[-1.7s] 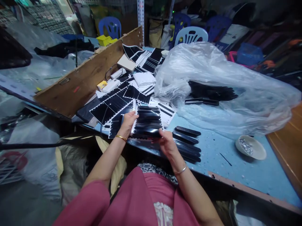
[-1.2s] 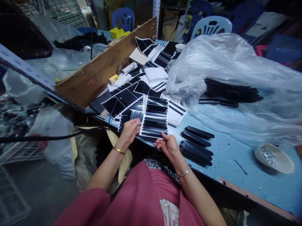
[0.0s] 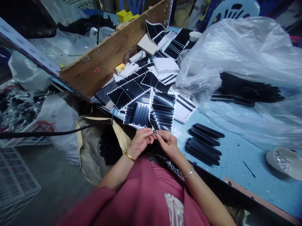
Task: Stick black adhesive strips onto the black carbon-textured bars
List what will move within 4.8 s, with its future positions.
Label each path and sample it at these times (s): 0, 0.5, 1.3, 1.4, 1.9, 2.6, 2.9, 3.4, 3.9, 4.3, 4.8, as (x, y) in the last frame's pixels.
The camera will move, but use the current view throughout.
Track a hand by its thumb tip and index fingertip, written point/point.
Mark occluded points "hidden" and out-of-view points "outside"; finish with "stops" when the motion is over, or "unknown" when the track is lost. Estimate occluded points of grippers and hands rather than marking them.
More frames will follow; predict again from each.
glossy black adhesive strip: (157, 132) (158, 131) (195, 146) (201, 147) (215, 148) (218, 130) (214, 138) (211, 127) stops
left hand: (154, 132)/(154, 134) (155, 132)/(154, 136) (195, 154)/(194, 150) (202, 153)/(203, 155) (219, 147)/(212, 143) (198, 133)/(199, 131) (199, 135)/(199, 134) (199, 126)/(199, 122) stops
right hand: (157, 135)/(154, 134) (158, 133)/(157, 134) (202, 143)/(199, 147) (206, 149)/(201, 150) (218, 157)/(216, 152) (229, 137)/(225, 134) (227, 145)/(221, 143) (225, 133)/(220, 129) (222, 133)/(218, 129) stops

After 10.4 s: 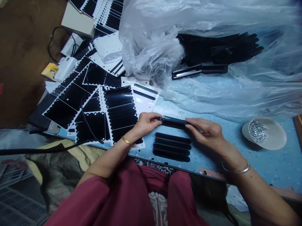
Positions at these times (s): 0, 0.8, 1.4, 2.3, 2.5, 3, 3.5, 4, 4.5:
right hand: (188, 126)/(184, 121) (186, 126)/(182, 122) (185, 126)/(180, 122) (185, 126)/(180, 123) (185, 127)/(180, 123) (186, 127)/(181, 123) (187, 126)/(183, 122) (187, 127)/(182, 120) (186, 127)/(176, 124)

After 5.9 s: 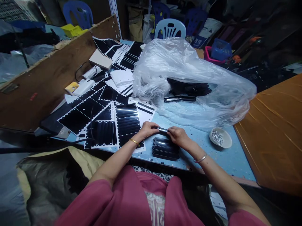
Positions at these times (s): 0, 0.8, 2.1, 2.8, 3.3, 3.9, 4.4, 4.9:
right hand: (168, 132)/(168, 135) (168, 133)/(168, 135) (168, 133)/(169, 135) (168, 133)/(169, 135) (168, 133)/(167, 134) (168, 133)/(166, 131) (169, 134)/(166, 132) (180, 135)/(180, 130)

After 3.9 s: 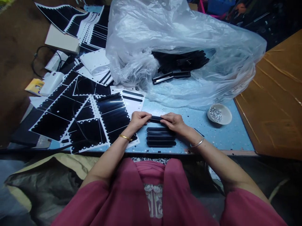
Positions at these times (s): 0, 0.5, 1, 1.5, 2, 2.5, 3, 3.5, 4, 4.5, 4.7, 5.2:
glossy black adhesive strip: (157, 118) (157, 118) (161, 120) (162, 120) (166, 120) (166, 121) (164, 121) (164, 121) (165, 121) (164, 121) stops
black carbon-textured bar: (157, 120) (157, 121) (161, 121) (161, 121) (166, 120) (166, 121) (164, 122) (164, 122) (165, 122) (163, 122) (165, 121) (162, 122)
thin black pick tool: (200, 133) (200, 133) hidden hidden hidden (202, 129) (178, 121) (175, 122) (185, 119) (194, 117) (196, 119) (196, 119)
left hand: (152, 117)/(152, 116) (152, 116)/(152, 116) (151, 117)/(152, 117) (150, 119)/(152, 116) (168, 123)/(167, 120) stops
right hand: (161, 121)/(159, 119) (162, 122)/(158, 120) (174, 121)/(173, 115) (182, 119)/(179, 117) (195, 125)/(193, 127) (203, 131)/(201, 133) (180, 122)/(177, 123) (177, 122)/(173, 124) (185, 119)/(179, 117) (198, 116)/(196, 119) (182, 118)/(182, 121) (171, 118)/(173, 123)

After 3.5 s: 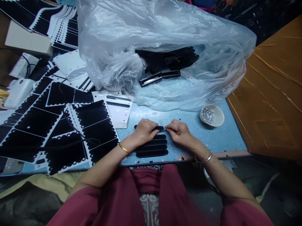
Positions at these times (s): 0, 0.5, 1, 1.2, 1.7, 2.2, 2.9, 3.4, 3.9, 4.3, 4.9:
glossy black adhesive strip: (155, 128) (155, 128) (154, 128) (155, 127) (152, 129) (151, 129) (150, 128) (150, 128) (152, 127) (154, 129) (151, 138)
black carbon-textured bar: (155, 129) (155, 129) (154, 129) (155, 128) (152, 131) (151, 131) (150, 130) (150, 130) (152, 129) (154, 131) (151, 139)
thin black pick tool: (166, 129) (176, 124) (186, 119) (189, 121) stops
right hand: (168, 129)/(163, 131) (176, 125)/(171, 122) (189, 119)/(188, 122) (173, 124)/(173, 126) (160, 126)/(164, 131) (160, 129)/(164, 132) (161, 126)/(165, 130) (161, 126)/(165, 130) (163, 122)/(162, 127) (157, 125)/(157, 130) (161, 132)/(158, 127)

